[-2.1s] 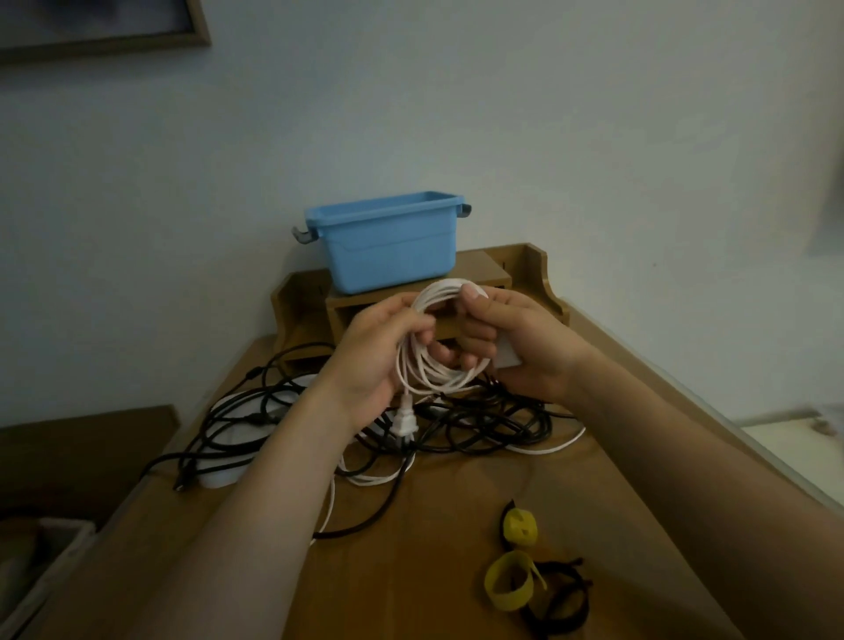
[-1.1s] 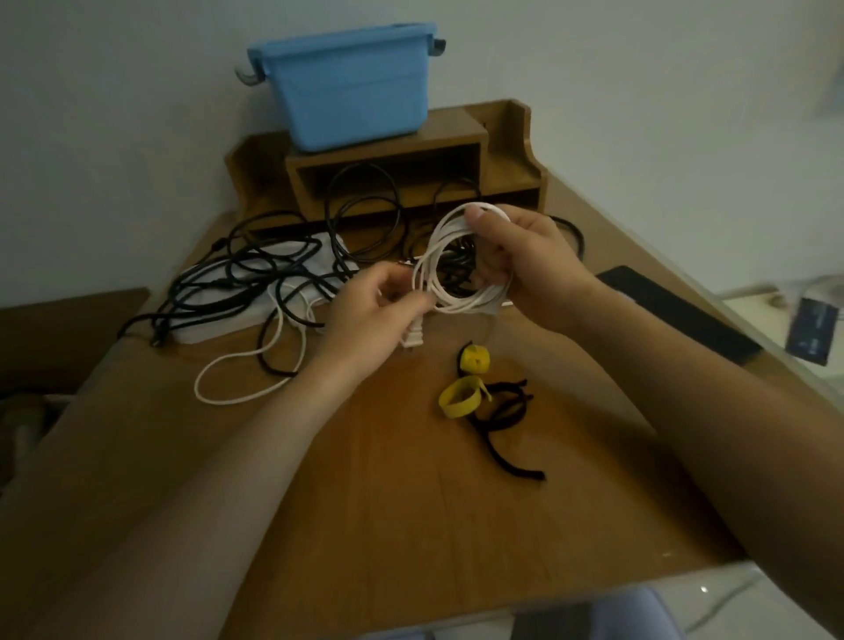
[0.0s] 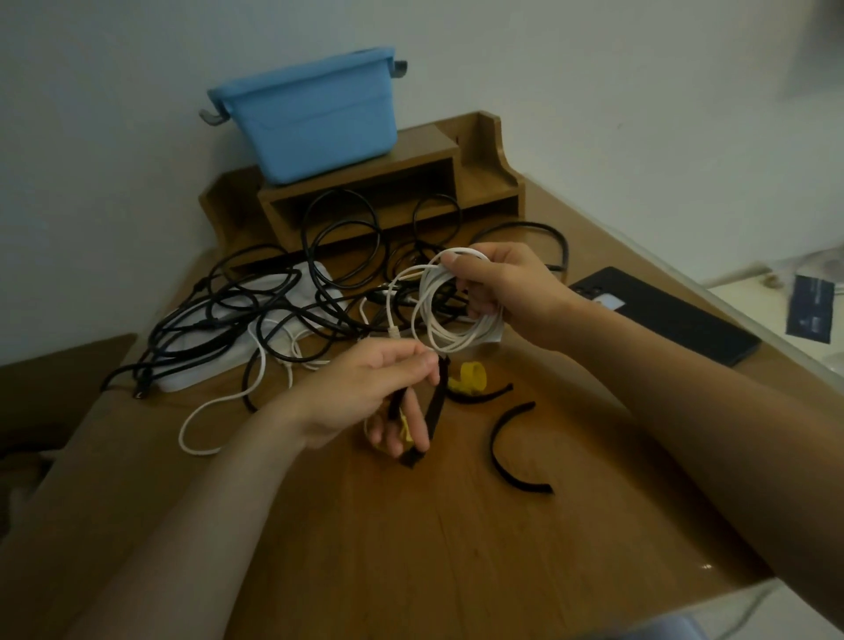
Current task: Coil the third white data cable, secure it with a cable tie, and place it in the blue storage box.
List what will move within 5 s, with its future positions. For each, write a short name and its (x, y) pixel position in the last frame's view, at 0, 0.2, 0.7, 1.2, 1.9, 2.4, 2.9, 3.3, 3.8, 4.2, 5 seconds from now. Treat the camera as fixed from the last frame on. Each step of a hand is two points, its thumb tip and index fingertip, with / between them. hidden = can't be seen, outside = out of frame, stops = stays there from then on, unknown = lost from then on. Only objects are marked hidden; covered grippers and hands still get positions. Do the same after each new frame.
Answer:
coiled white cable: (446, 302) (444, 303) (442, 306) (436, 302) (401, 348) (391, 326) (397, 346) (391, 352) (394, 356) (395, 361) (395, 354)
black cable tie: (496, 455) (496, 455) (499, 458) (334, 273) (344, 284) (386, 274) (382, 280) (380, 283) (372, 297) (365, 301) (365, 288)
looped black cable tie: (427, 417) (411, 412) (365, 470) stops
looped yellow cable tie: (405, 428) (380, 417) (334, 434) stops
left hand: (434, 354)/(436, 383) (429, 354)/(426, 406) (516, 441)/(494, 429) (333, 278)/(335, 262) (371, 289)/(387, 298) (375, 296)/(379, 277) (388, 306)/(391, 290) (369, 277)/(392, 296) (367, 294)/(378, 300) (365, 294)/(375, 294) (358, 287)/(366, 288)
right hand: (447, 258)/(445, 281) (444, 260)/(443, 282) (443, 263)/(444, 285) (435, 255)/(425, 273) (399, 287)/(404, 310) (401, 287)/(384, 266) (402, 285)/(400, 288) (391, 290)/(387, 254) (386, 318)/(375, 288) (379, 319)/(365, 298) (386, 310)/(379, 300)

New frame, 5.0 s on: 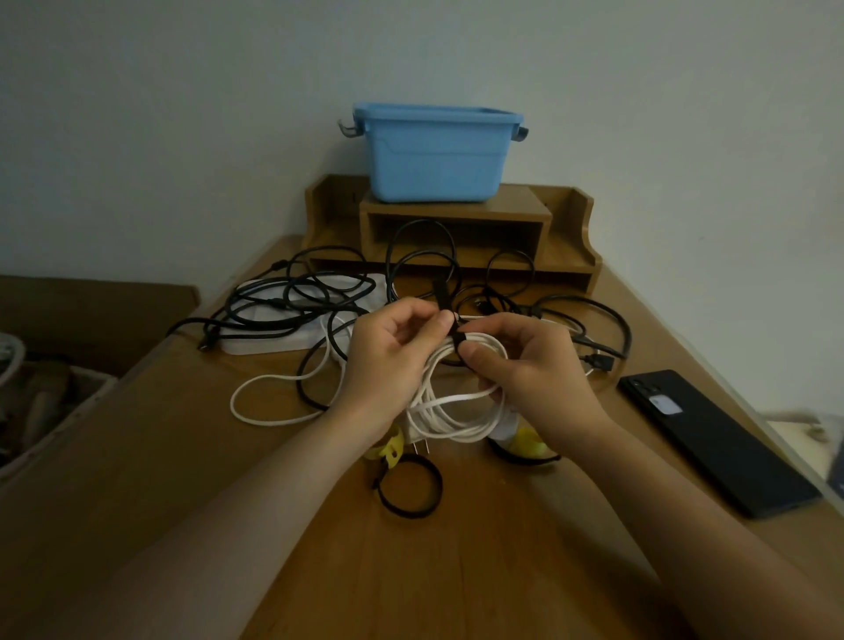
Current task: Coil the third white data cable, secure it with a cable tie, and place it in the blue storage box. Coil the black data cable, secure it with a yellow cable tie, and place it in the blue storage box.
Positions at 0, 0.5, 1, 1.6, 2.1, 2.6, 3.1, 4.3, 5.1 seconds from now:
coiled white cable: (458, 389) (464, 388) (455, 394) (459, 391) (479, 342) (467, 278) (477, 53) (397, 120) hidden
black cable tie: (452, 321) (466, 347) (450, 344) (468, 335) (514, 299) (501, 233) (516, 1) hidden hidden
blue storage box: (437, 153) (437, 153) (437, 153) (437, 153) (437, 153) (437, 153) (432, 144) (443, 136) (435, 139)
left hand: (443, 317)/(449, 320) (451, 330)/(463, 326) (456, 354)/(456, 330) (465, 350)/(458, 325) (464, 323)/(476, 317) (424, 257)/(424, 221) (395, 136)/(390, 99) (390, 137)/(402, 121) (392, 159)/(391, 109)
right hand: (464, 346)/(459, 335) (475, 346)/(475, 336) (467, 348)/(466, 343) (464, 349)/(464, 332) (504, 309)/(510, 293) (493, 242)/(499, 230) (511, 21)/(518, 11) (407, 120)/(408, 139) (480, 133)/(469, 136)

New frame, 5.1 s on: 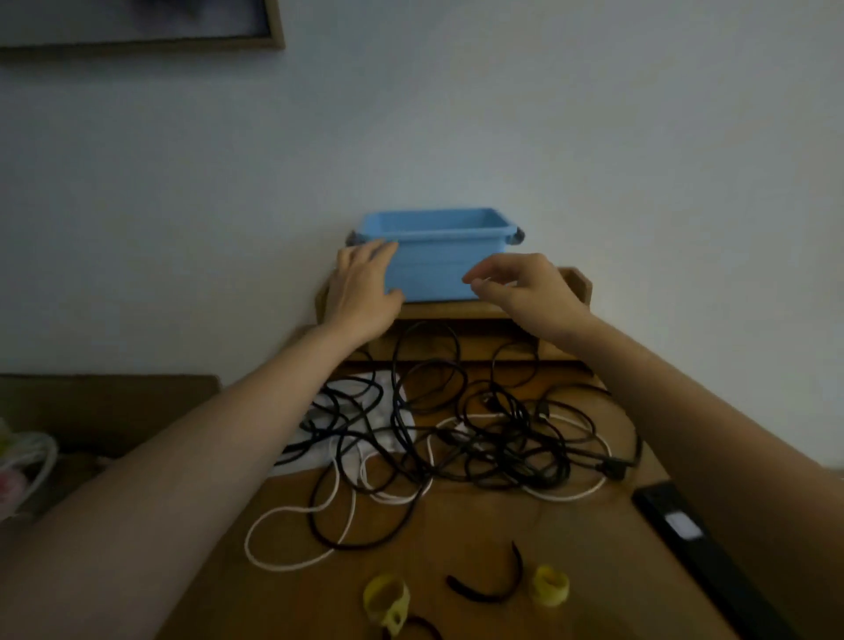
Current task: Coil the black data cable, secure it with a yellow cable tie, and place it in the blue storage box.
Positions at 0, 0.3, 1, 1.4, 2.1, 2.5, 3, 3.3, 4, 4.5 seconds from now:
black data cable: (508, 438) (508, 438) (520, 449) (519, 449) (515, 432) (494, 410) (518, 369) (513, 356) (459, 291) (423, 291)
left hand: (393, 288)/(390, 242) (457, 445)/(465, 414) (451, 491)/(448, 451) (488, 441)/(514, 422) (462, 354)/(474, 341) (426, 353)/(441, 338) (457, 356)/(465, 336) (501, 355)/(511, 365) (346, 291)/(367, 290) (350, 281)/(376, 282)
right hand: (472, 277)/(463, 278) (523, 431)/(518, 420) (584, 452)/(564, 441) (566, 515)/(558, 505) (583, 463)/(578, 451) (515, 416)/(513, 403) (541, 312)/(541, 321) (543, 295)/(532, 296) (556, 347)/(558, 347) (460, 409)/(443, 396)

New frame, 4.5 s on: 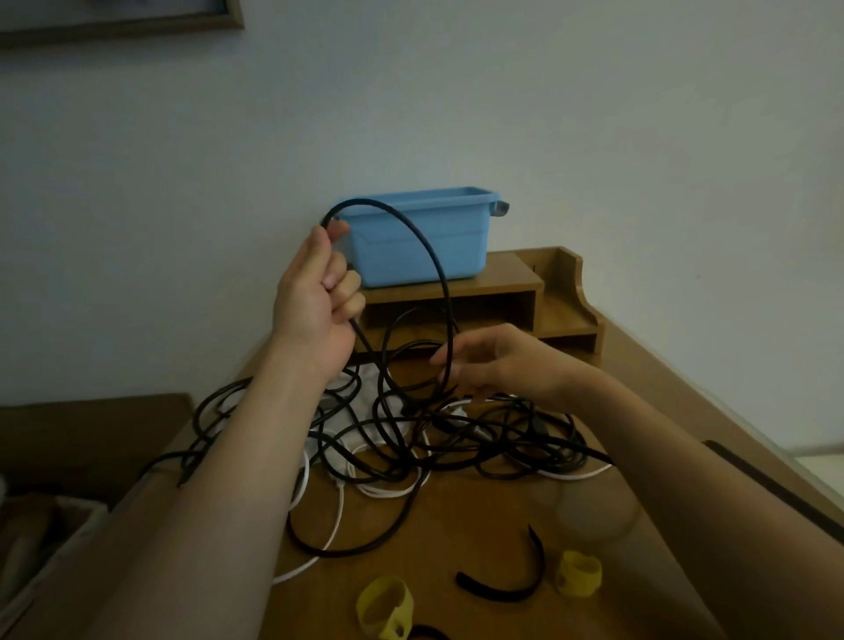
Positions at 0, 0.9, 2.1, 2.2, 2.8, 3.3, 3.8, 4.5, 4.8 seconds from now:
black data cable: (402, 251) (453, 250) (316, 276) (308, 271) (442, 310) (432, 288) (362, 276) (340, 276) (401, 300)
left hand: (319, 231)/(348, 229) (407, 260)/(439, 258) (263, 226)/(278, 235) (257, 220)/(275, 233) (408, 270)/(432, 300) (405, 254)/(444, 260) (321, 253)/(334, 253) (311, 240)/(343, 250) (390, 271)/(417, 282)
right hand: (453, 373)/(433, 361) (481, 279)/(472, 282) (517, 355)/(524, 377) (533, 356)/(539, 375) (541, 230)/(510, 268) (448, 328)/(436, 360) (489, 341)/(500, 362) (530, 300)/(528, 329) (522, 257)/(485, 257)

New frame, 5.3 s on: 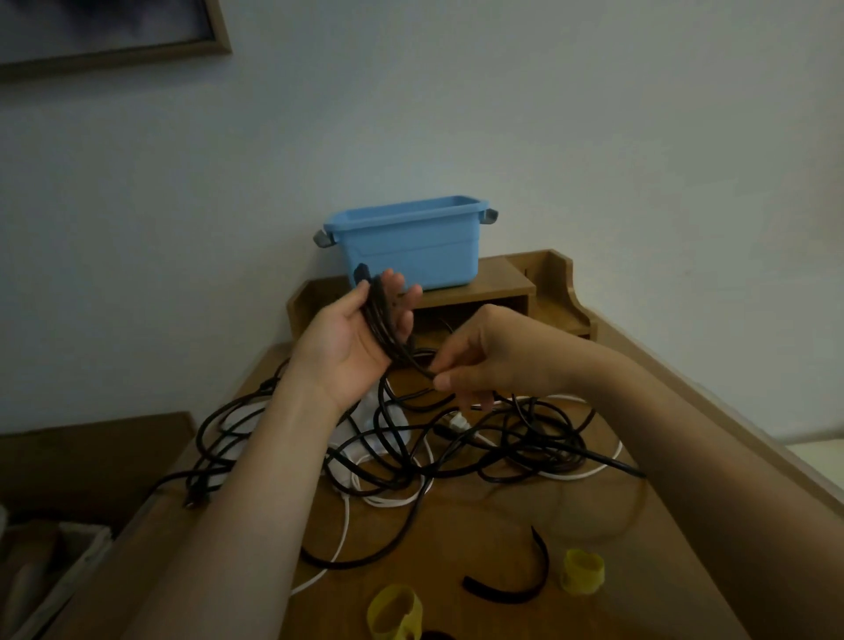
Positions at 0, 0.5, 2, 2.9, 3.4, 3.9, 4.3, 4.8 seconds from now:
black data cable: (386, 321) (296, 319) (410, 307) (283, 325) (398, 309) (411, 316) (374, 301) (319, 293)
left hand: (372, 280)/(398, 270) (262, 298)/(269, 284) (382, 266)/(409, 264) (251, 306)/(262, 290) (409, 297)/(432, 298) (394, 279)/(421, 276) (329, 277)/(347, 274) (275, 276)/(288, 271)
right hand: (436, 378)/(430, 383) (500, 338)/(506, 355) (448, 315)/(446, 337) (529, 309)/(535, 335) (510, 278)/(484, 284) (441, 321)/(432, 350) (465, 344)/(490, 370) (517, 309)/(524, 322)

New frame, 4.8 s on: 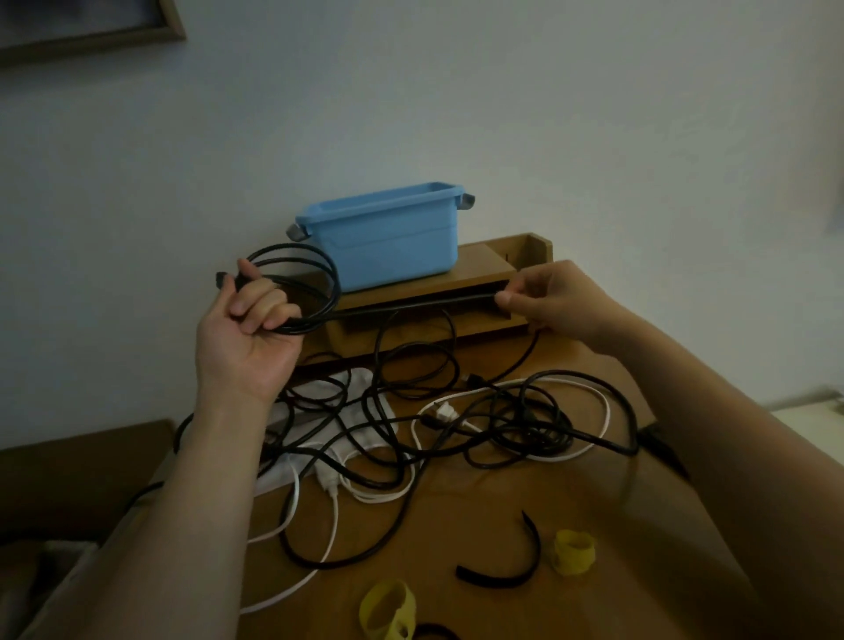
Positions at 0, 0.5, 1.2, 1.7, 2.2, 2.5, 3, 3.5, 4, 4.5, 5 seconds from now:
black data cable: (291, 288) (351, 298) (389, 316) (343, 292) (321, 276) (323, 270) (274, 276) (376, 288) (376, 309) (328, 285) (339, 265)
left hand: (244, 271)/(257, 266) (346, 268)/(378, 278) (359, 278)/(395, 276) (293, 267)/(309, 265) (269, 252)/(290, 247) (266, 248)/(285, 240) (220, 259)/(237, 252) (381, 271)/(407, 289) (355, 270)/(385, 264) (283, 264)/(301, 249) (287, 239)/(312, 228)
right hand: (497, 294)/(505, 308) (520, 258)/(507, 278) (421, 315)/(426, 333) (442, 354)/(445, 368) (461, 273)/(461, 277) (463, 327)/(473, 336) (495, 310)/(485, 323) (489, 224)/(464, 243) (412, 320)/(406, 333) (450, 344)/(447, 352) (472, 305)/(498, 321)

